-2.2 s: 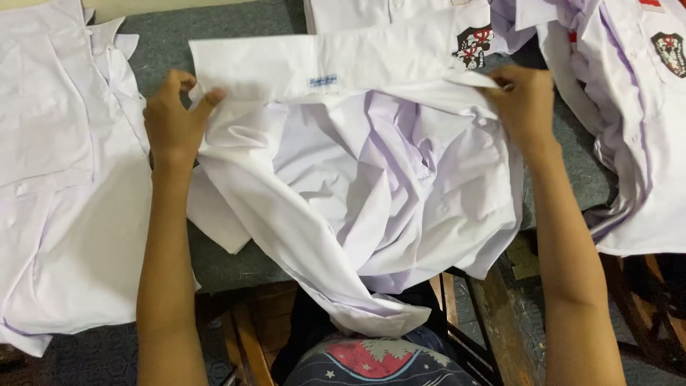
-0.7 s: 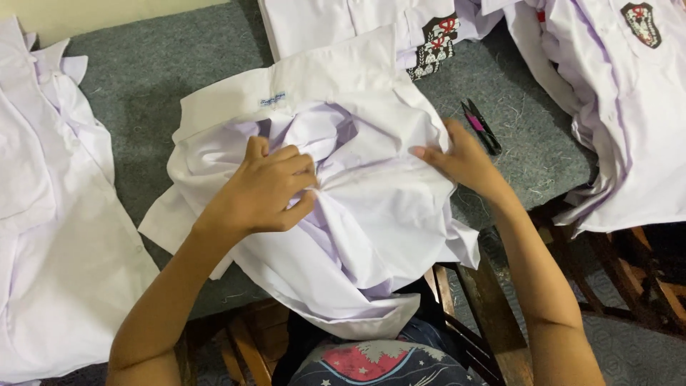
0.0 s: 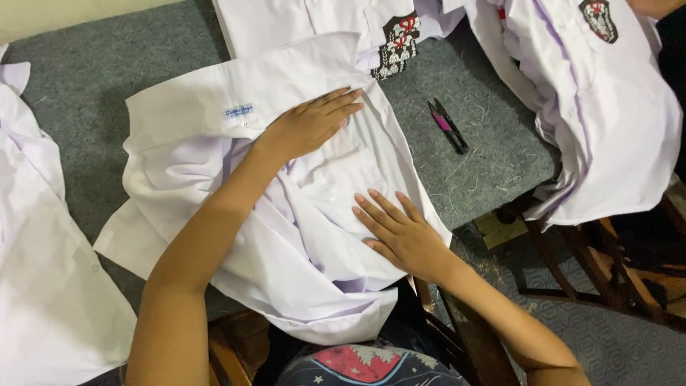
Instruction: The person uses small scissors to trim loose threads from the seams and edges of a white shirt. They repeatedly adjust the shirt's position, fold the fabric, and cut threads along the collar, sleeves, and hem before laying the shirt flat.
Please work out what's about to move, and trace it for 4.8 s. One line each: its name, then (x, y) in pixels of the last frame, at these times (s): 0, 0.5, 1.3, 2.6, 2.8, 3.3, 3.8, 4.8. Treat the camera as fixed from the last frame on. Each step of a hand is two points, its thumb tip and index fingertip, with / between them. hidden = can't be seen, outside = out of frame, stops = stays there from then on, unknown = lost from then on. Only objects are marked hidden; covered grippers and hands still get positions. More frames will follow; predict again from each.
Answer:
black and pink thread snips: (447, 127) (447, 127) (440, 123) (349, 168) (349, 168) (348, 167) (348, 168) (379, 146)
left hand: (340, 122)/(358, 108) (340, 124)/(348, 117) (337, 182)/(333, 180) (317, 134)/(331, 121) (315, 133)/(330, 118) (317, 132)/(332, 117) (323, 134)/(333, 121) (347, 151)/(351, 117)
right hand: (365, 243)/(351, 209) (377, 248)/(362, 224) (433, 131)/(453, 122) (342, 180)/(339, 157) (342, 178)/(343, 158) (338, 177)/(347, 164) (337, 175)/(347, 171) (351, 156)/(353, 135)

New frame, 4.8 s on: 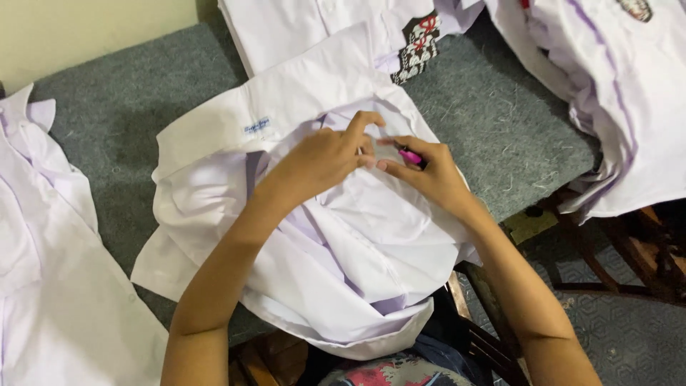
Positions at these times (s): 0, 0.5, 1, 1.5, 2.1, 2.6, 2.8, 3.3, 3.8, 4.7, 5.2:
black and pink thread snips: (408, 155) (507, 107) (517, 99) (443, 127) (426, 151) (423, 159) (420, 161) (420, 161) (420, 162) (403, 146) (395, 144)
left hand: (376, 164)/(378, 128) (365, 151)/(370, 143) (368, 157)/(376, 141) (366, 137)/(356, 140) (378, 151)/(363, 151) (375, 150)/(369, 152) (385, 151)/(376, 154) (389, 149)/(385, 150) (389, 149)/(387, 150) (373, 125)/(379, 132) (367, 117)/(375, 127)
right hand: (379, 168)/(379, 146) (478, 105)/(485, 116) (494, 96)/(512, 83) (430, 130)/(436, 119) (418, 167)/(418, 144) (418, 173)/(423, 157) (414, 174)/(418, 161) (414, 172)/(419, 162) (413, 172)/(417, 163) (397, 159)/(407, 146) (382, 155)/(395, 142)

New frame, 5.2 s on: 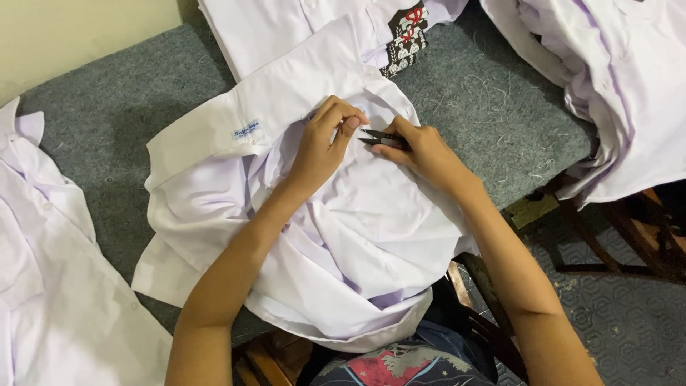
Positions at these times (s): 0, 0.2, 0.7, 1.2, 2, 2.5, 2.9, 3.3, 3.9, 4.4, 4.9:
black and pink thread snips: (387, 139) (388, 137) (386, 138) (386, 140) (409, 133) (489, 88) (491, 88) (433, 112) (381, 139) stops
left hand: (356, 115)/(365, 124) (357, 117)/(365, 127) (358, 117)/(367, 126) (359, 118)/(367, 127) (376, 137)/(360, 103) (345, 149)/(361, 145) (357, 145)/(360, 141) (357, 131)/(348, 133) (356, 126)/(339, 133) stops
right hand: (374, 151)/(387, 137) (377, 147)/(388, 136) (373, 146)/(384, 138) (372, 147)/(381, 139) (378, 140)/(381, 130) (469, 79)/(468, 81) (475, 86)/(488, 66) (416, 122)/(419, 106) (374, 148)/(380, 132) (374, 143)/(377, 129) (370, 142)/(374, 130)

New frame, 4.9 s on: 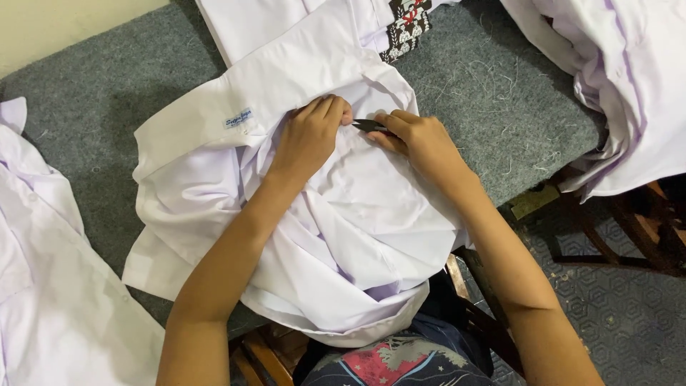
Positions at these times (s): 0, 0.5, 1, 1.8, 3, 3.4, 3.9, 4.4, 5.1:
black and pink thread snips: (375, 127) (372, 127) (388, 114) (429, 105) (460, 98) (459, 136) (483, 130) (473, 86) hidden
left hand: (351, 112)/(338, 122) (349, 111)/(338, 121) (345, 109)/(337, 120) (357, 119)/(360, 120) (352, 131)/(362, 98) (350, 130)/(359, 98) (348, 129)/(358, 96) (325, 221)/(329, 138) (288, 218)/(306, 153)
right hand: (369, 132)/(373, 120) (369, 133)/(372, 122) (377, 123)/(381, 108) (416, 115)/(414, 100) (437, 116)/(451, 127) (450, 159)/(481, 156) (470, 151)/(491, 154) (463, 101)/(473, 69) (464, 68)/(451, 77)

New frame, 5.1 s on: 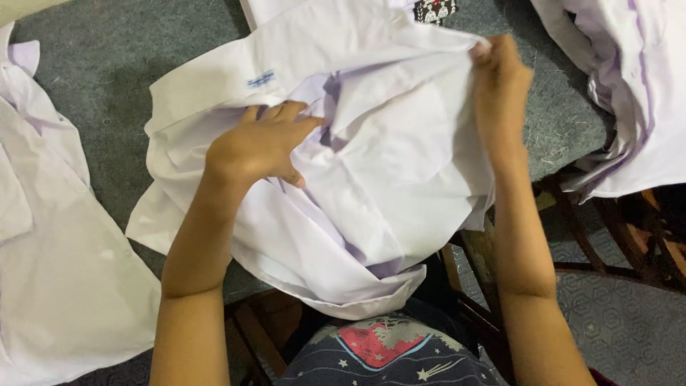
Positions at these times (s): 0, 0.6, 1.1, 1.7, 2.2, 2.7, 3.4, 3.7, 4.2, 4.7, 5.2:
white collared shirt: (327, 152) (339, 146) (330, 134) (287, 127) (291, 123) (280, 119) (277, 120) (282, 117) (287, 115) (285, 112) (282, 120)
left hand: (297, 184)/(320, 122) (263, 111)/(300, 115) (212, 50)/(245, 55) (101, 37)/(110, 13) (383, 180)/(410, 153) (318, 154)/(347, 94) (316, 154)/(347, 95) (321, 149)/(350, 93) (478, 131)/(487, 108) (458, 127)/(458, 116) (452, 108)/(450, 105)
right hand: (485, 51)/(472, 58) outside/(515, 27) (470, 56)/(476, 61) (437, 150)/(447, 148) (482, 112)/(476, 118) (504, 143)/(496, 131) (510, 127)/(505, 119) (500, 126)/(498, 127) (503, 121)/(498, 120) (495, 88)/(505, 72) (496, 89)/(500, 69)

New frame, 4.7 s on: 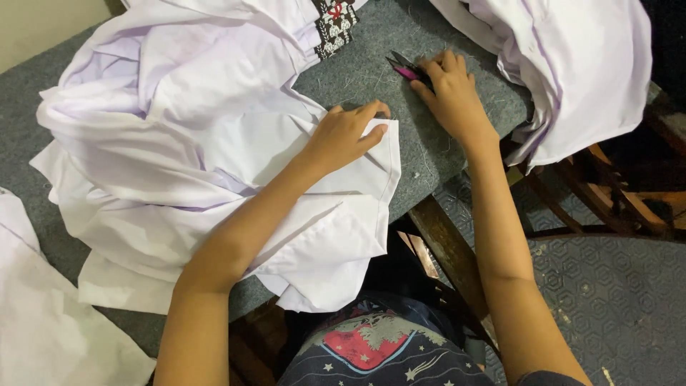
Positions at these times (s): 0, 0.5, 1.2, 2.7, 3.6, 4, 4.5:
white collared shirt: (214, 145) (212, 153) (203, 158) (211, 159) stops
black and pink thread snips: (409, 72) (410, 72) (406, 93) (402, 95) (400, 98) (407, 93) (407, 72)
left hand: (384, 127)/(382, 117) (371, 112)/(372, 108) (361, 100)/(365, 104) (362, 99)/(371, 101) (363, 97)/(370, 101) stops
right hand: (414, 84)/(420, 67) (411, 86)/(411, 66) (392, 107)/(395, 88) (385, 106)/(385, 92) (385, 104)/(384, 90) (386, 97)/(387, 87) (393, 82)/(405, 59)

